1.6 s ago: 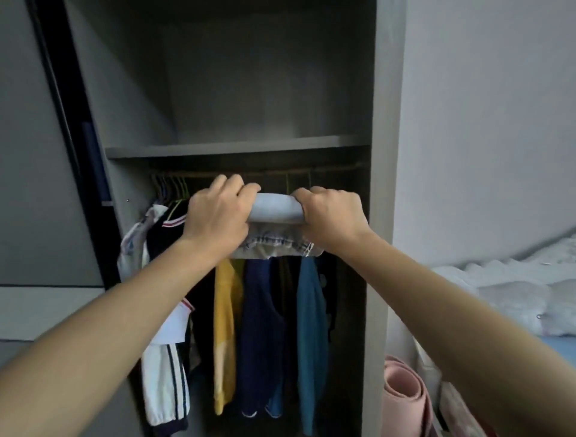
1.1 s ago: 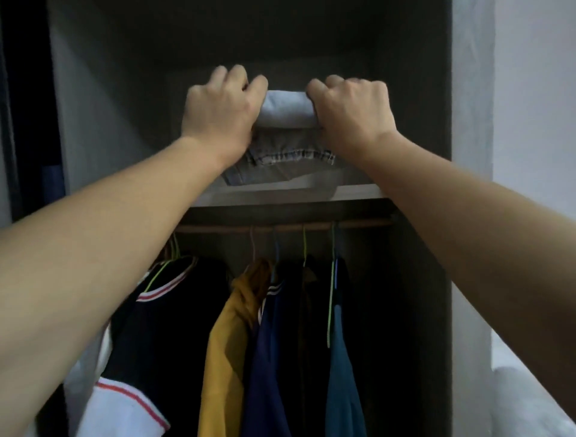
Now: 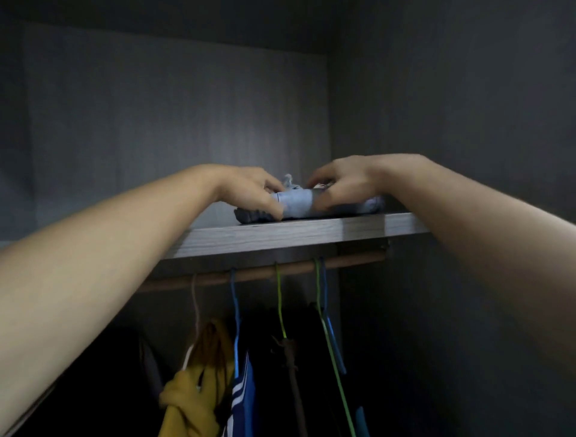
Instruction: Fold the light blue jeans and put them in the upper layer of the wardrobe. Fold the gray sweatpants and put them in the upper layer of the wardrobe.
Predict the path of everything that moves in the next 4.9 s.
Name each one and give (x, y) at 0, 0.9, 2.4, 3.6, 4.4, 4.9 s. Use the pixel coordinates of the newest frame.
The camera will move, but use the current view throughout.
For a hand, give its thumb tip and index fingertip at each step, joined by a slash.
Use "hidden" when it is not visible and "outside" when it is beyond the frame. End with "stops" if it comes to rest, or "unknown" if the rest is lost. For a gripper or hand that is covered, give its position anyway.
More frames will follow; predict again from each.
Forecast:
left hand: (281, 215)/(286, 207) (266, 214)/(253, 220) unknown

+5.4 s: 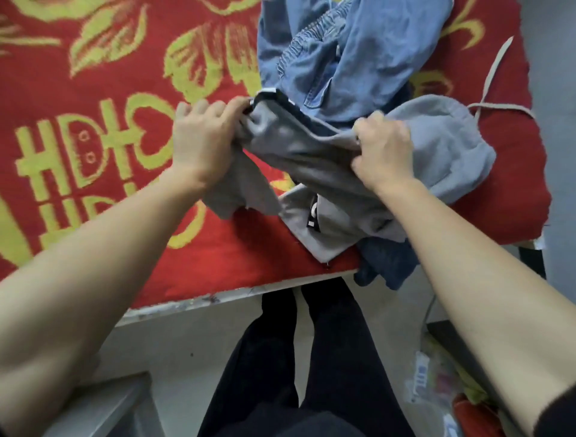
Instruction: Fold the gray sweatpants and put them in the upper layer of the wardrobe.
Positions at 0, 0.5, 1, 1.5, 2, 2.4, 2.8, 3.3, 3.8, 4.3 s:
gray sweatpants: (337, 176) (330, 190) (379, 188) (381, 187) (230, 249) hidden hidden hidden outside hidden
left hand: (232, 128)/(240, 101) (224, 238)/(235, 233) (376, 139)/(364, 117) (327, 193)/(342, 180) (189, 188)/(206, 178) unknown
right hand: (366, 152)/(362, 138) (344, 233)/(329, 217) (489, 141)/(507, 143) (451, 176)/(452, 155) (286, 191)/(290, 173) unknown

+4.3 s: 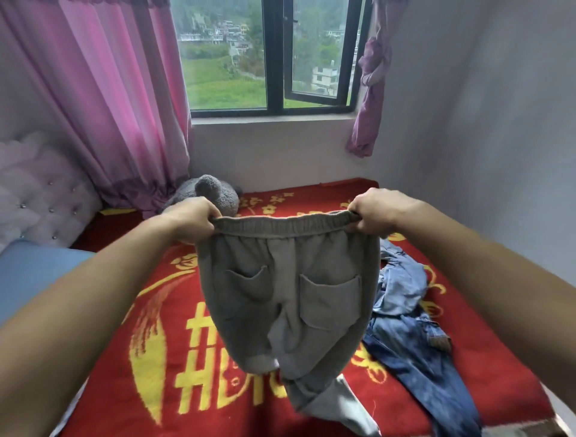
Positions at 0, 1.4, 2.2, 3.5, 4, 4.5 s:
gray sweatpants: (288, 306) (280, 253) (283, 329) (286, 341) (257, 340) (246, 351)
left hand: (210, 227)/(220, 233) (232, 271)/(237, 269) outside/(254, 424) (320, 397)/(322, 401) (230, 421)/(232, 427) outside
right hand: (349, 229)/(357, 226) (338, 261)/(327, 255) (353, 421)/(347, 408) (328, 336)/(321, 328) (234, 349)/(233, 338) (218, 377)/(216, 363)

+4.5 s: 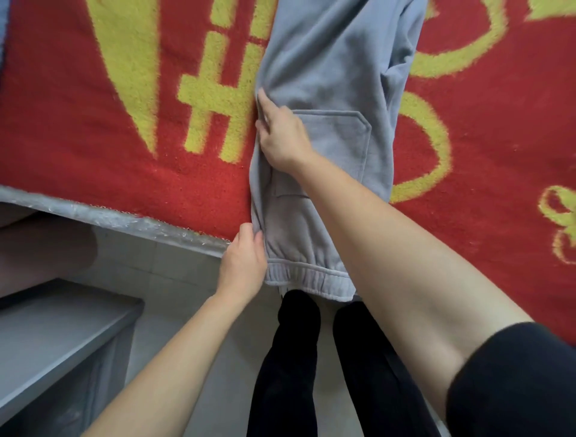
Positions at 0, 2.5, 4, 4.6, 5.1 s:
gray sweatpants: (333, 90) outside (352, 30) (352, 46) (369, 58)
left hand: (257, 233)/(255, 240) outside (288, 77)/(269, 96) (286, 226)/(267, 229) (269, 253)/(273, 227)
right hand: (260, 120)/(260, 90) outside (415, 56)/(416, 54) (385, 215)/(376, 244) (381, 276)/(376, 254)

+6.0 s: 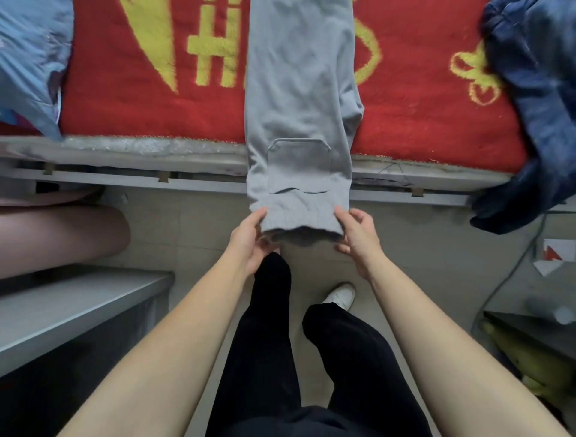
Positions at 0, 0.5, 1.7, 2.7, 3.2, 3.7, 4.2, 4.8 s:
gray sweatpants: (301, 81) (298, 80) (295, 73) (300, 70) (294, 19) (300, 42) (303, 40) (304, 36)
left hand: (268, 211)/(274, 214) (270, 124)/(266, 120) (284, 168)/(276, 121) (251, 171)/(262, 138) (253, 20)/(249, 23) (254, 15)/(252, 36) (252, 13)/(244, 16) outside
right hand: (336, 208)/(344, 210) (324, 116)/(338, 114) (304, 160)/(316, 113) (349, 161)/(328, 142) (341, 19)/(336, 25) (350, 21)/(358, 42) (346, 8)/(359, 21) outside

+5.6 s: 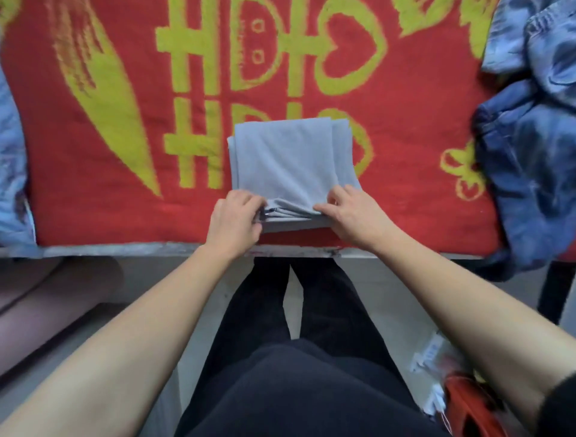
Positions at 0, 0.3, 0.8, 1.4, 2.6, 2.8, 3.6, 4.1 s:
gray sweatpants: (292, 173) (293, 180) (294, 178) (294, 191) hidden hidden hidden hidden
left hand: (253, 225)/(262, 208) (265, 245)/(261, 230) (259, 202)/(264, 166) (270, 185)/(266, 146) unknown
right hand: (342, 219)/(324, 207) (324, 240)/(312, 217) (319, 191)/(314, 156) (311, 189)/(318, 153) unknown

